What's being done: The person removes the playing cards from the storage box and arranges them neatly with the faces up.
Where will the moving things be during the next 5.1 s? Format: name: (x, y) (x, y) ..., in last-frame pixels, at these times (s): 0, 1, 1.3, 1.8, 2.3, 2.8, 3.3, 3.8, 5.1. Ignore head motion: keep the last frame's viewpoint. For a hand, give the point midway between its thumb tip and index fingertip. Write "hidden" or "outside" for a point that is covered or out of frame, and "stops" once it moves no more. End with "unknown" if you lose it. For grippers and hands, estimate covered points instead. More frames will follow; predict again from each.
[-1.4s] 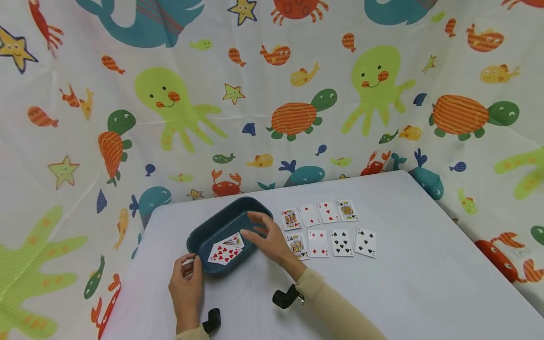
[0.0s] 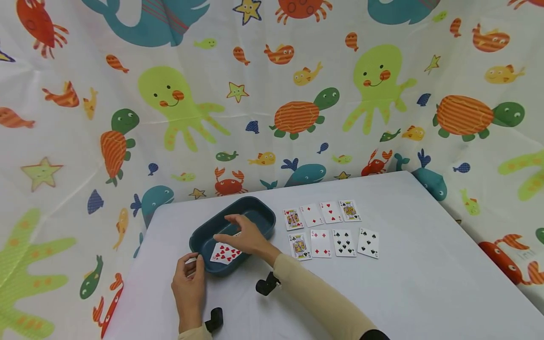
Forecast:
ten of hearts playing card: (225, 253) (222, 252) (221, 253) (221, 254) (222, 254) (222, 252) (224, 250) (225, 249) (224, 235)
right hand: (215, 228) (210, 252) (212, 254) (213, 259) (213, 259) (213, 256) (216, 251) (216, 248) (217, 231)

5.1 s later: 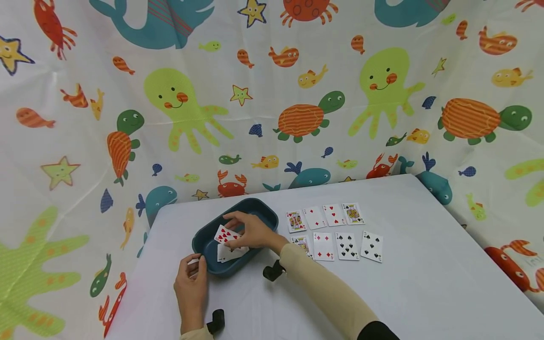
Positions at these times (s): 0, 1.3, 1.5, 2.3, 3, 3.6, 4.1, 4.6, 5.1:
ten of hearts playing card: (227, 236) (269, 253) (278, 260) (305, 274) (303, 276) (302, 286) stops
right hand: (219, 232) (267, 246) (277, 251) (303, 266) (307, 270) (307, 263) (315, 233) (318, 212) (303, 207)

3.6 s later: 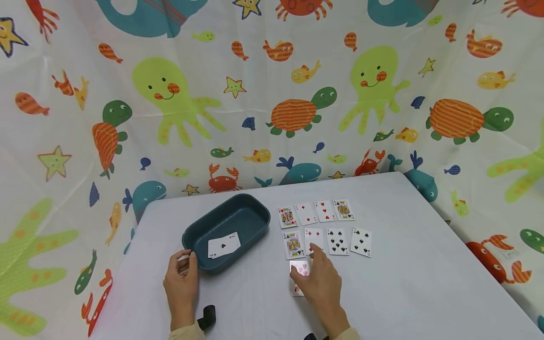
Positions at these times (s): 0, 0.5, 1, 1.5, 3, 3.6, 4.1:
right hand: (299, 258) (308, 229) (311, 208) (295, 203) (225, 225) (218, 240) (218, 244)

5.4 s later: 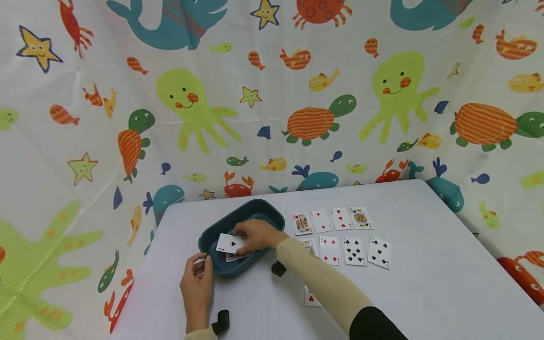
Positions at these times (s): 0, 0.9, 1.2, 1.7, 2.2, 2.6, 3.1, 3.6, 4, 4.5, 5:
ace of clubs playing card: (231, 245) (236, 232) (244, 227) (269, 226) (295, 234) (312, 246) (334, 260) (340, 276) (342, 282) stops
right hand: (230, 245) (235, 235) (244, 231) (268, 230) (293, 238) (310, 249) (331, 265) (337, 280) (340, 284) (340, 286) (340, 279)

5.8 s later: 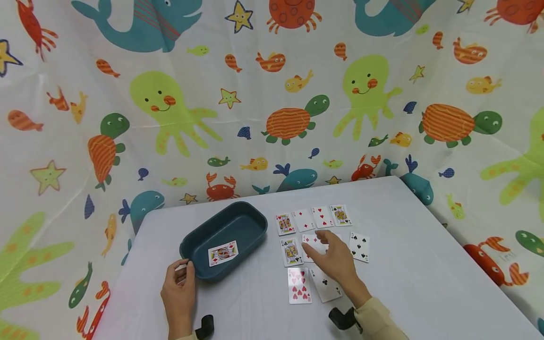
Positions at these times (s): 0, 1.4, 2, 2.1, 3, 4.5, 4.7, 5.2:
right hand: (305, 241) (246, 221) (225, 228) (223, 230) (218, 248) (214, 253) stops

